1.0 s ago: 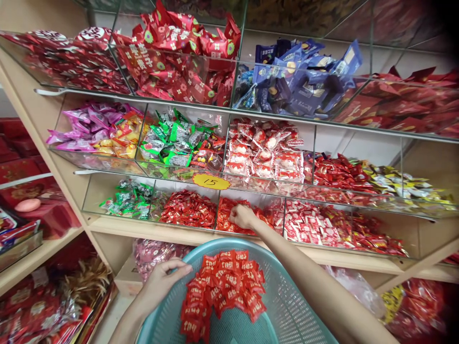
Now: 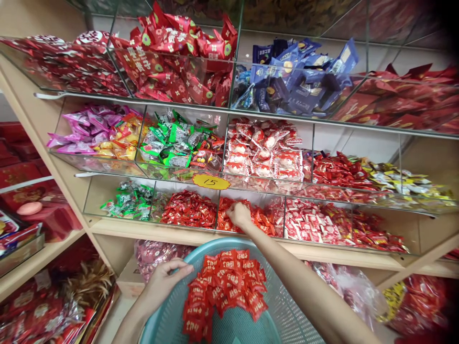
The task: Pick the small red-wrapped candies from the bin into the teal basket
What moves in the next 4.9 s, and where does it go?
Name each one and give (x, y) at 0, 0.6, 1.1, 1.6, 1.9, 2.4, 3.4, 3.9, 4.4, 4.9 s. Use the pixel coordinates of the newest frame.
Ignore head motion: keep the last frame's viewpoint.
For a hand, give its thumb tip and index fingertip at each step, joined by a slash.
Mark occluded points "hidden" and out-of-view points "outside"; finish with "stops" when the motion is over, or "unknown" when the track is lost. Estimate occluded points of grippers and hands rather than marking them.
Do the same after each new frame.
teal plastic basket: (237, 301) (238, 316) (240, 325) (241, 326) (240, 319) (238, 307) (239, 306) (241, 317) (240, 327) (239, 329)
small red-wrapped candy: (229, 213) (237, 275) (227, 325) (224, 322) (220, 326) (222, 324) (222, 324) (222, 324) (222, 324) hidden
small red-wrapped candy: hidden hidden hidden hidden hidden hidden (237, 221) (238, 213) (235, 302) (224, 314)
right hand: (229, 212)/(231, 213) (244, 269)/(245, 278) (234, 318)/(239, 322) (232, 320)/(237, 322) (230, 316)/(236, 323) (240, 285)/(247, 298) (242, 220)/(241, 222) (243, 211)/(244, 217) (242, 294)/(246, 299) (232, 310)/(234, 313)

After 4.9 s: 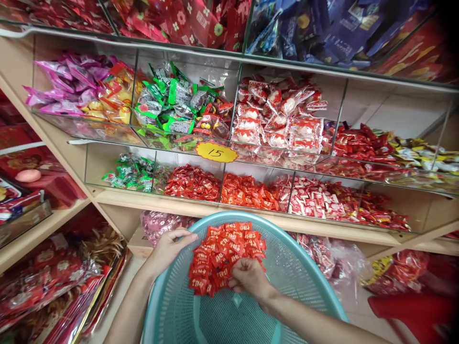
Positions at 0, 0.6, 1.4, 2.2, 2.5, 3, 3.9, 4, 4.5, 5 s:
teal plastic basket: (240, 287) (241, 290) (241, 276) (241, 278) (242, 280) (242, 282) (242, 289) (241, 288) (241, 287) (241, 285)
small red-wrapped candy: hidden hidden hidden hidden hidden (257, 194) (229, 270) (225, 273) (220, 272) (217, 272)
right hand: (232, 272)/(234, 274) (227, 268)/(230, 277) (252, 202)/(259, 213) (252, 196)/(253, 195) (256, 195)/(256, 194) (261, 192)/(262, 192) (234, 267)/(238, 269) (232, 268)/(235, 270) (229, 268)/(232, 270) (225, 268)/(228, 271)

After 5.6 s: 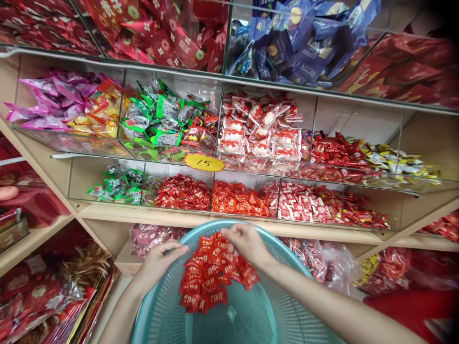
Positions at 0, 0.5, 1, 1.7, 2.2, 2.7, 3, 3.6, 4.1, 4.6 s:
teal plastic basket: (233, 290) (230, 284) (229, 281) (234, 292) (233, 298) (233, 296) (233, 296) (236, 304) (236, 306) (236, 292)
small red-wrapped candy: hidden hidden hidden (230, 203) (220, 275) (216, 275) (214, 274) hidden hidden hidden
right hand: (224, 230)/(230, 242) (219, 177)/(223, 180) (216, 181)/(221, 183) (240, 203)/(237, 205) (228, 271)/(233, 278) (224, 273)/(231, 279) (222, 271)/(228, 279) (248, 247)/(250, 273) (254, 184)/(251, 201) (255, 185)/(255, 195)

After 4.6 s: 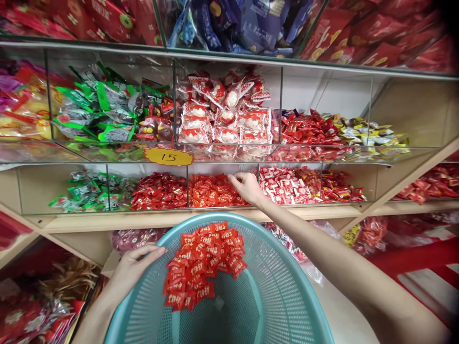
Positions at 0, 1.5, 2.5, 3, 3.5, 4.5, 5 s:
teal plastic basket: (218, 288) (216, 267) (217, 268) (214, 264) (217, 265) (213, 282) (213, 294)
small red-wrapped candy: hidden hidden hidden hidden (202, 183) (211, 194) (225, 287)
right hand: (230, 176)/(233, 186) (214, 173)/(213, 171) (212, 176)/(212, 181) (203, 174)/(208, 176) (202, 184)/(201, 183) (216, 191)/(213, 193) (232, 280)/(235, 283)

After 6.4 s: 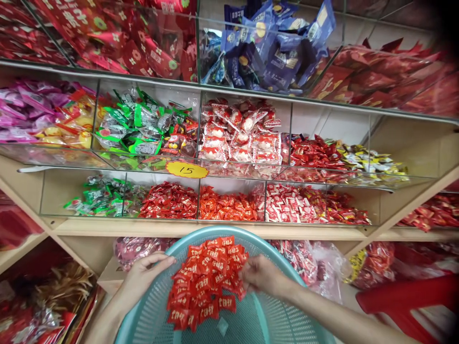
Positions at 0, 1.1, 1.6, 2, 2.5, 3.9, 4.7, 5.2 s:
teal plastic basket: (224, 294) (224, 306) (222, 309) (221, 310) (221, 310) (220, 307) (222, 302) (223, 304)
small red-wrapped candy: hidden (237, 203) (233, 250) (232, 292) (227, 290) (229, 302) stops
right hand: (238, 273)/(245, 281) (237, 203)/(243, 198) (242, 244)/(244, 253) (234, 282)/(243, 297) (234, 280)/(240, 291) (235, 291)/(241, 296) (255, 204)/(254, 203) (254, 202)/(251, 201)

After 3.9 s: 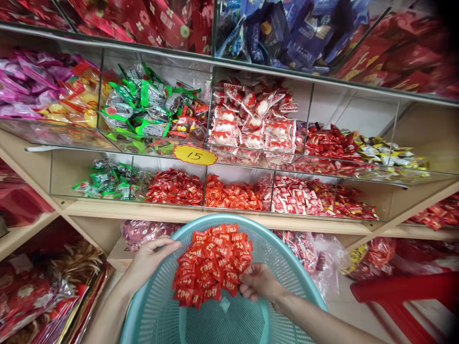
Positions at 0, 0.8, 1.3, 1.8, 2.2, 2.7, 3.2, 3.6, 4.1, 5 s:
small red-wrapped candy: hidden hidden hidden hidden (259, 189) (235, 276) (228, 276) (223, 273) (227, 271) hidden
right hand: (238, 274)/(243, 279) (261, 193)/(260, 193) (260, 192)/(257, 191) (258, 193)/(256, 192) (262, 191)/(260, 192) (243, 272)/(250, 283) (234, 272)/(241, 280) (230, 270)/(237, 279) (236, 265)/(239, 277) (239, 201)/(246, 205)

